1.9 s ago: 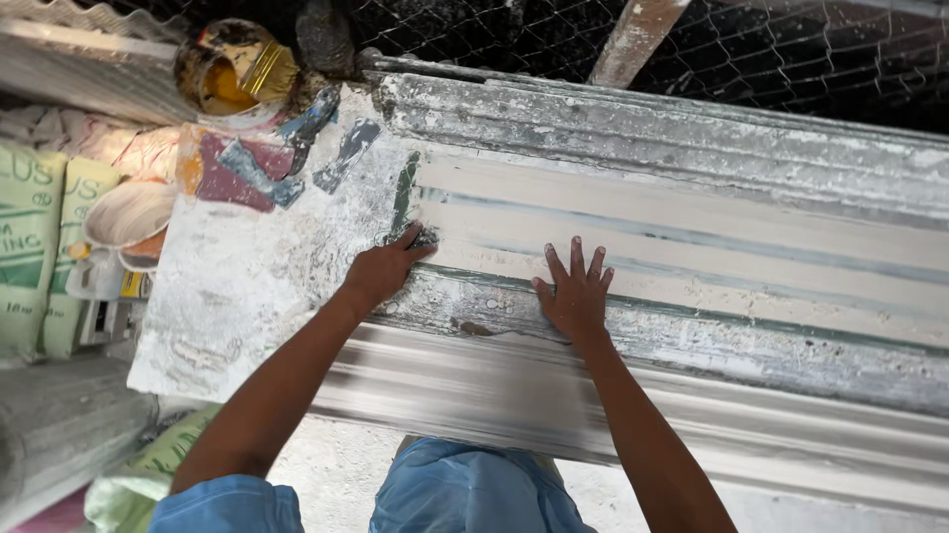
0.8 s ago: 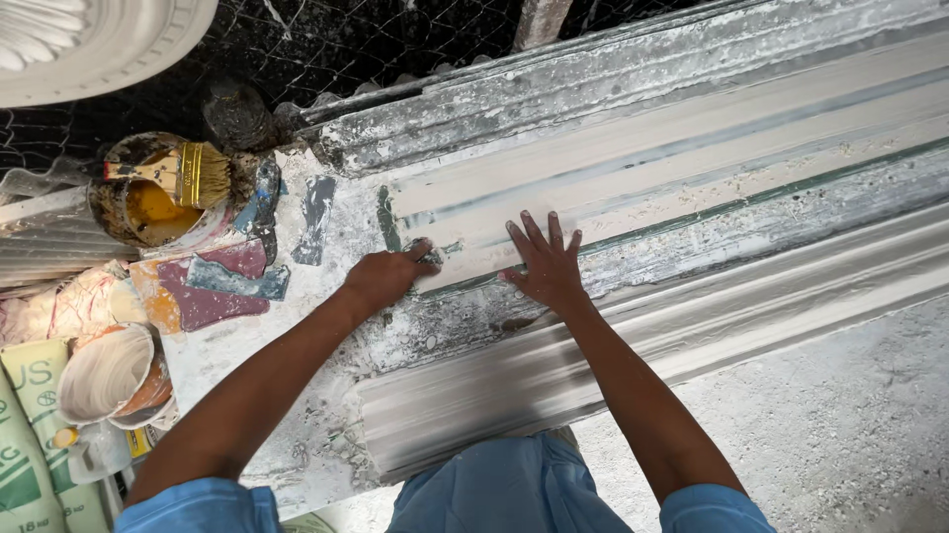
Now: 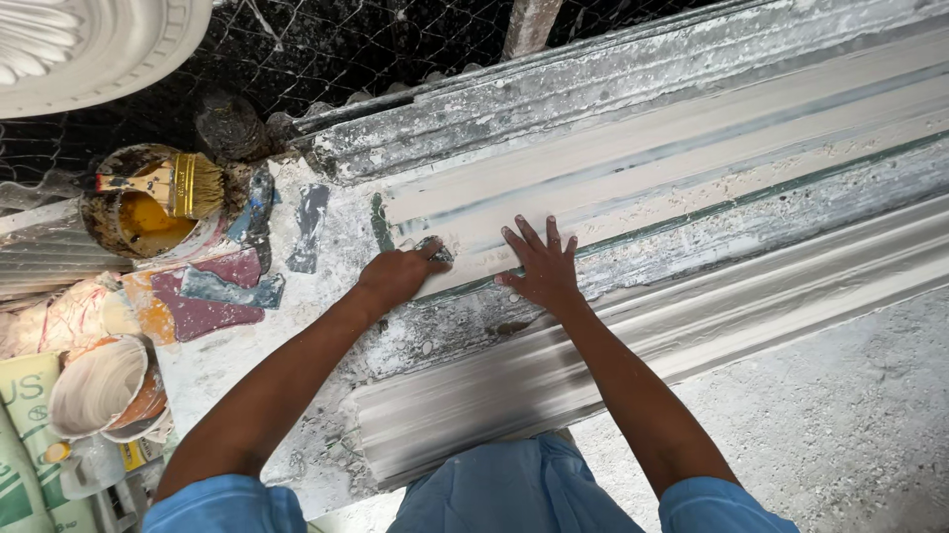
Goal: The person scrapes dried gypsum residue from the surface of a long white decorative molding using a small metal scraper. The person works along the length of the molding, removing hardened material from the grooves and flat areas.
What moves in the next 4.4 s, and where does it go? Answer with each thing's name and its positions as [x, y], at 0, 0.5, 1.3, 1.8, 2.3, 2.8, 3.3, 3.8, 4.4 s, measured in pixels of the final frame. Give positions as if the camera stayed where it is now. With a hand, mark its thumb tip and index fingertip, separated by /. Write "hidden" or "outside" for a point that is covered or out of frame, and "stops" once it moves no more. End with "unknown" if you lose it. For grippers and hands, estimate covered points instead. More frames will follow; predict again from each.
small metal scraper: [437, 252] [405, 266] [428, 257] [445, 256] [412, 263] [428, 255] [437, 251] [415, 256] [446, 250]
right hand: [493, 280]/[508, 230] [491, 278]/[505, 229] [488, 278]/[502, 228] [481, 277]/[493, 224] [519, 255]/[539, 205] stops

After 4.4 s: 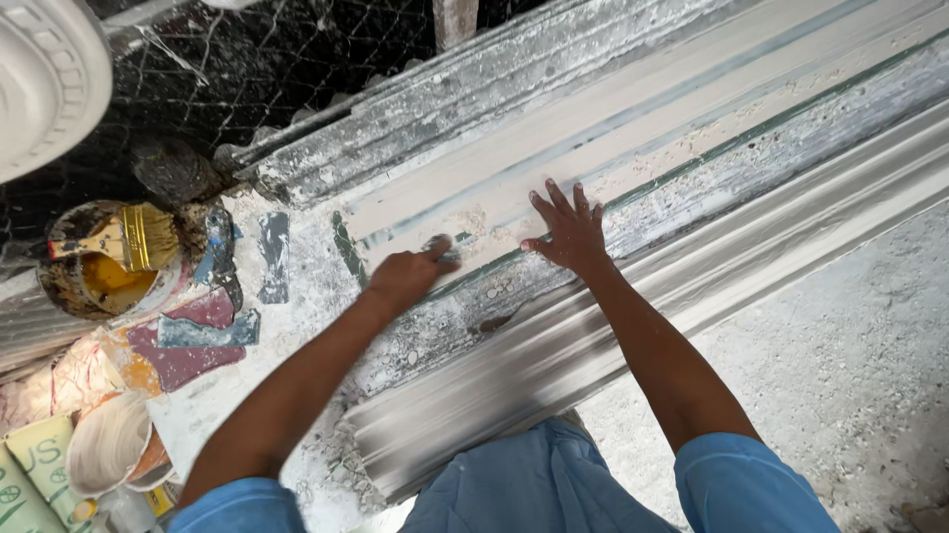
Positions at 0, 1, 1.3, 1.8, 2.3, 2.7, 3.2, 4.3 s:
small metal scraper: [446, 252] [449, 251] [468, 232] [464, 245] [502, 217] [525, 216] [544, 210] [544, 207]
left hand: [409, 279]/[444, 274] [439, 262]/[468, 259] [447, 259]/[468, 258] [462, 255]/[486, 253] [496, 235]/[519, 233] [503, 238]/[532, 227] [522, 241]/[548, 225] [522, 237]/[544, 231]
right hand: [519, 247]/[534, 195] [518, 251]/[534, 199] [516, 250]/[531, 198] [516, 249]/[531, 199] [580, 227]/[598, 173] [652, 195]/[669, 142] [651, 196]/[665, 142] [642, 198]/[660, 144]

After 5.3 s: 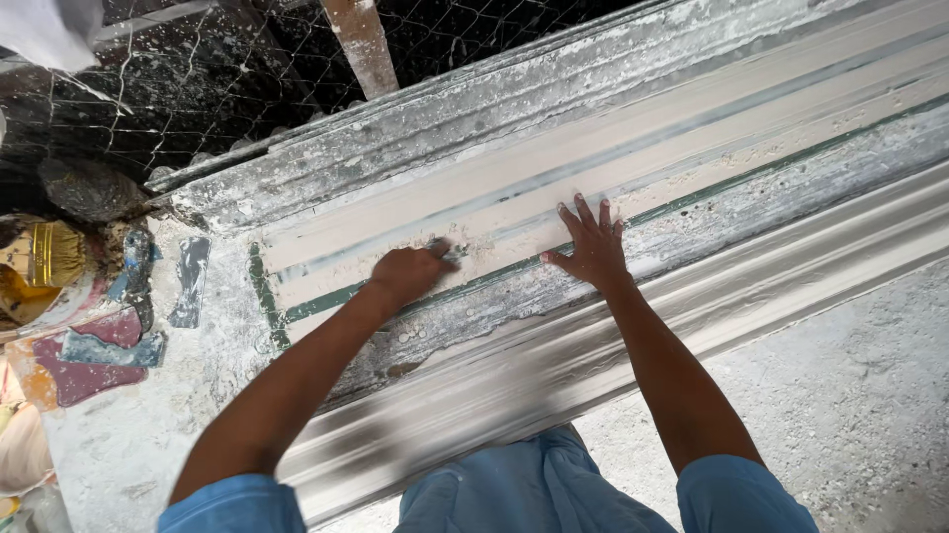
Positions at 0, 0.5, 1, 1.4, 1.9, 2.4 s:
small metal scraper: [448, 253] [415, 268] [442, 252] [452, 244] [485, 233] [470, 250]
left hand: [427, 271]/[450, 272] [411, 274]/[437, 272] [429, 268]/[453, 268] [441, 264]/[461, 266] [464, 254]/[484, 256] [448, 268]/[471, 269]

